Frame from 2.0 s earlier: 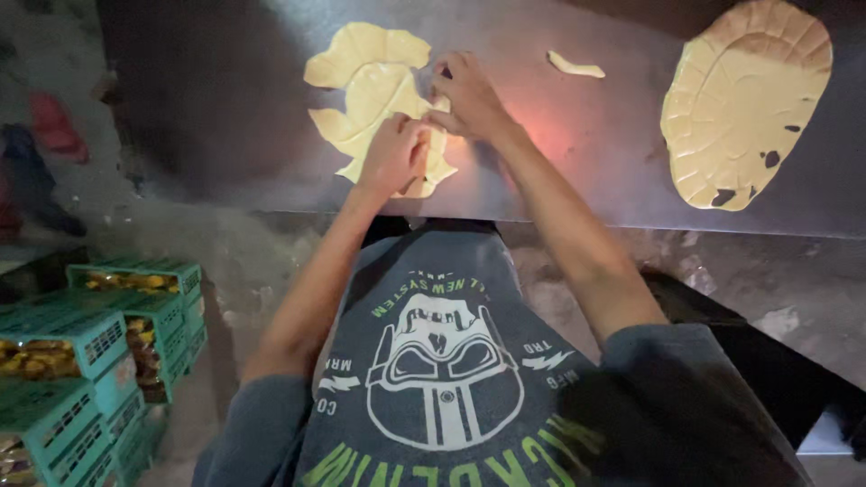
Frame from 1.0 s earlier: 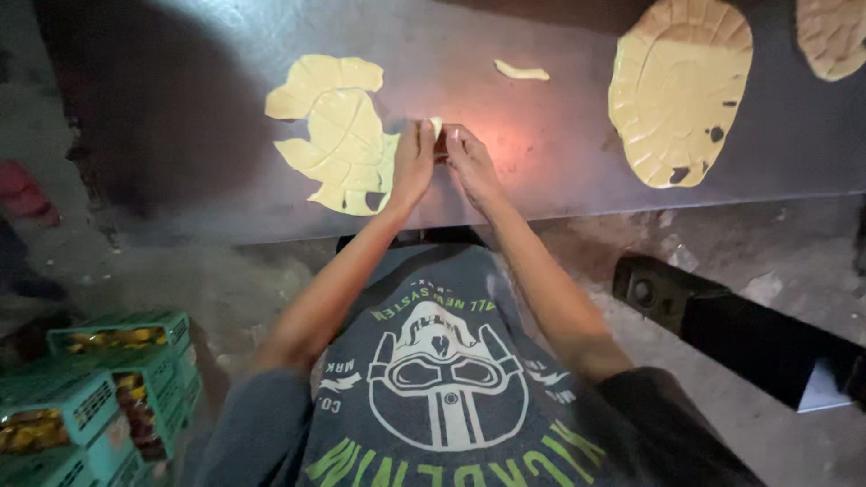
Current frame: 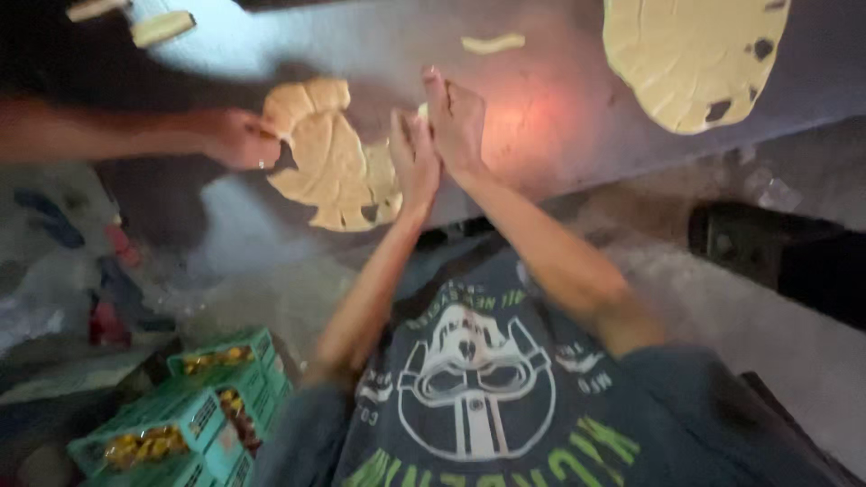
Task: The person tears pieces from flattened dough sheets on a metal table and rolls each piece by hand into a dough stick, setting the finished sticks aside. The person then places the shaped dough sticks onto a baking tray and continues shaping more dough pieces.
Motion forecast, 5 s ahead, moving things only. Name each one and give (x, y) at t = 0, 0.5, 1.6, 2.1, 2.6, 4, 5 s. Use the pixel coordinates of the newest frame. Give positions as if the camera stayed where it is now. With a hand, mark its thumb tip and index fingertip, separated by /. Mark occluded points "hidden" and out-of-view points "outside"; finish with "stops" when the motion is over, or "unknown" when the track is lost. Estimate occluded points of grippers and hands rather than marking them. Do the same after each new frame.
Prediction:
small yellow dough piece: (424, 114) (405, 143) (489, 110) (487, 127) hidden hidden hidden
left hand: (420, 116)/(426, 126) (362, 111)/(399, 124) (483, 91)/(482, 67) (481, 107)/(481, 95) (434, 190)/(427, 185) (346, 201)/(344, 199) (489, 71)/(491, 20)
right hand: (434, 70)/(434, 94) (437, 115)/(410, 132) (486, 87)/(484, 62) (491, 121)/(491, 113) (449, 82)/(473, 41) (493, 89)/(529, 52) (485, 77)/(493, 41)

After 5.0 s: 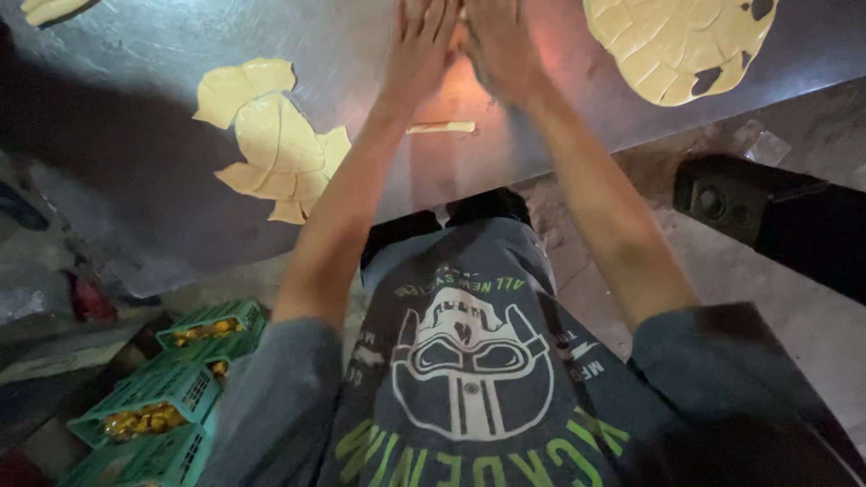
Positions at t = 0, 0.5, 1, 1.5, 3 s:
thin rolled dough stick: (441, 127) (441, 127) (441, 127) (441, 127) (423, 146)
small yellow dough piece: hidden (450, 58) (450, 127) (444, 122) (447, 134)
left hand: (464, 34)/outside (428, 61)/(432, 46) (427, 141)/(429, 124) (420, 126)/(416, 112) (426, 134)/(427, 116)
right hand: (461, 39)/outside (459, 64)/(462, 48) (458, 134)/(466, 117) (467, 121)/(470, 111) (465, 140)/(460, 117)

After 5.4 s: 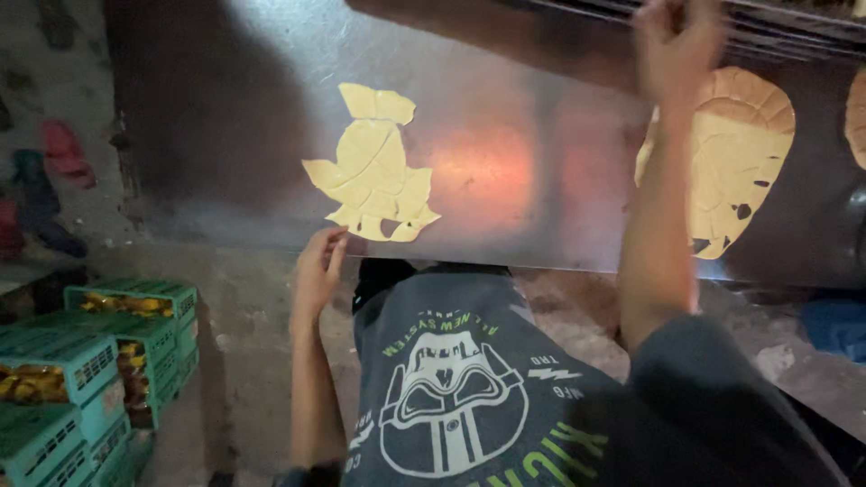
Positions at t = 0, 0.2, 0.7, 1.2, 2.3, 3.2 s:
small yellow dough piece: (377, 104) (377, 104) (418, 105) (479, 148) (471, 129) (553, 149)
left hand: (343, 241)/(342, 229) (337, 216)/(339, 201) (375, 118)/(375, 116) (466, 134)/(486, 135) (468, 136)/(467, 145) (476, 205)/(481, 202)

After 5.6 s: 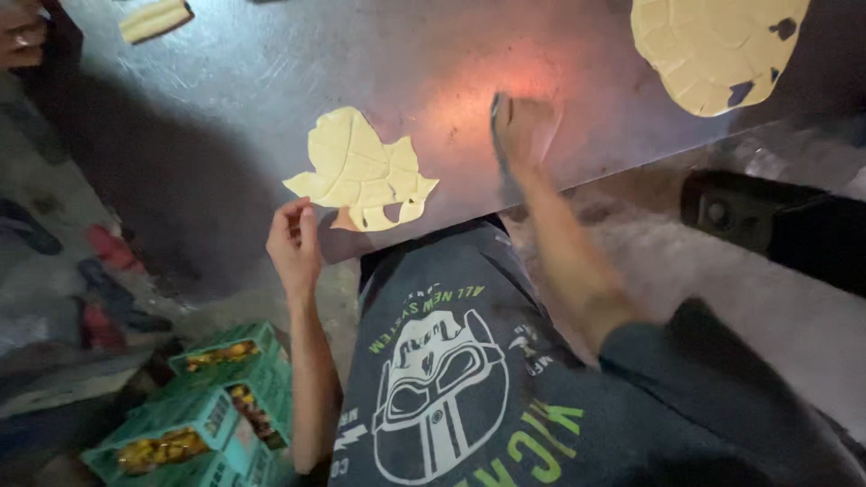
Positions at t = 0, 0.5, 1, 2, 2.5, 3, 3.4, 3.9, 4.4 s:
small yellow dough piece: hidden hidden hidden hidden (397, 160) (397, 160) (395, 152) (488, 120) (491, 118)
left hand: (307, 209)/(305, 201) (307, 214)/(306, 206) (317, 210)/(314, 201) (327, 212)/(325, 203) (332, 212)/(330, 203) (321, 215)/(318, 206) (375, 190)/(374, 179) (398, 179)/(391, 176) (505, 109)/(505, 111)
right hand: (502, 87)/(511, 102) (503, 92)/(511, 107) (506, 69)/(514, 85) unknown

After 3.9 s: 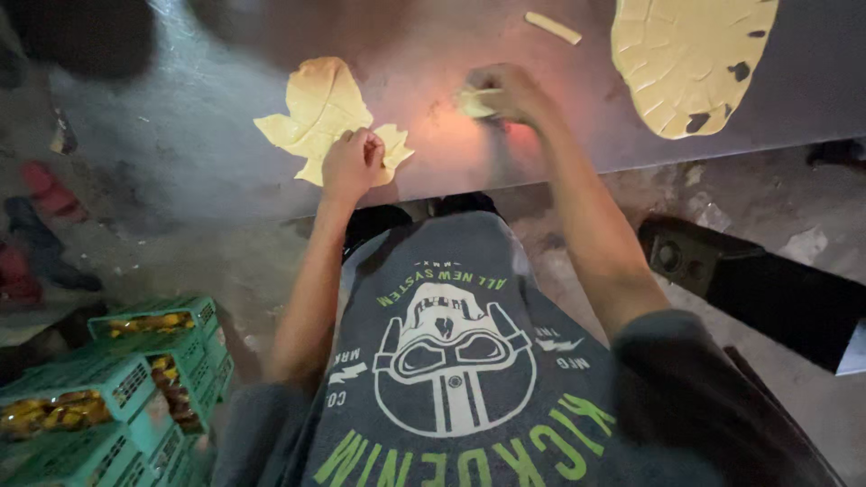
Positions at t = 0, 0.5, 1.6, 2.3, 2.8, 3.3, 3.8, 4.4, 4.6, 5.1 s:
metal baking tray with dough sticks: hidden hidden hidden hidden outside outside outside outside outside (555, 233)
small yellow dough piece: (476, 103) (479, 99) hidden (562, 59) (500, 87) stops
left hand: (379, 148)/(373, 143) (493, 92)/(493, 97) (435, 97)/(436, 105) (367, 140)/(374, 142) (337, 137)/(345, 134) (278, 140)/(288, 137) (302, 105)/(313, 103) (344, 6)/(343, 2) (320, 81)/(318, 72) (301, 146)/(312, 130)
right hand: (472, 99)/(471, 91) (485, 103)/(483, 97) (457, 73)/(453, 110) (517, 118)/(555, 77) outside outside outside outside outside (541, 330)/(544, 327)

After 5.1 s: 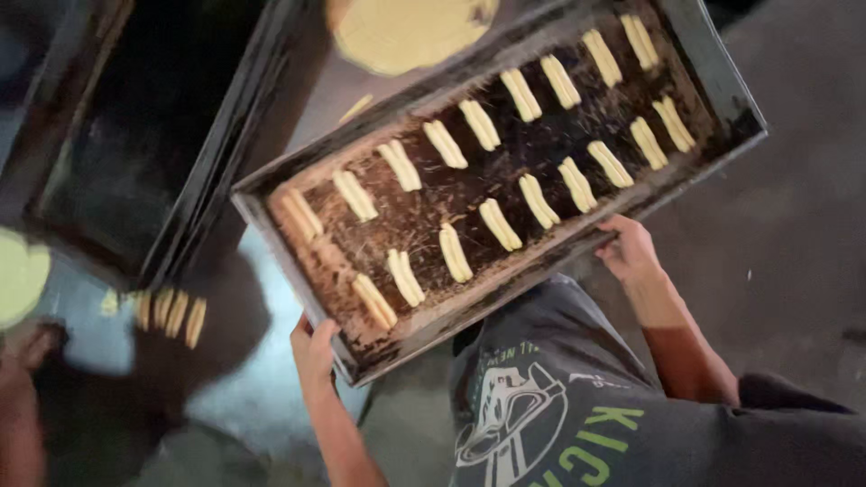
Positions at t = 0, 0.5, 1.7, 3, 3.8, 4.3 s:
metal baking tray with dough sticks: (498, 173) (782, 246) outside outside outside outside
left hand: (331, 326)/(330, 313) (540, 183)/(536, 186) outside outside outside outside
right hand: (603, 221)/(602, 217) (774, 344)/(771, 343) outside outside outside outside

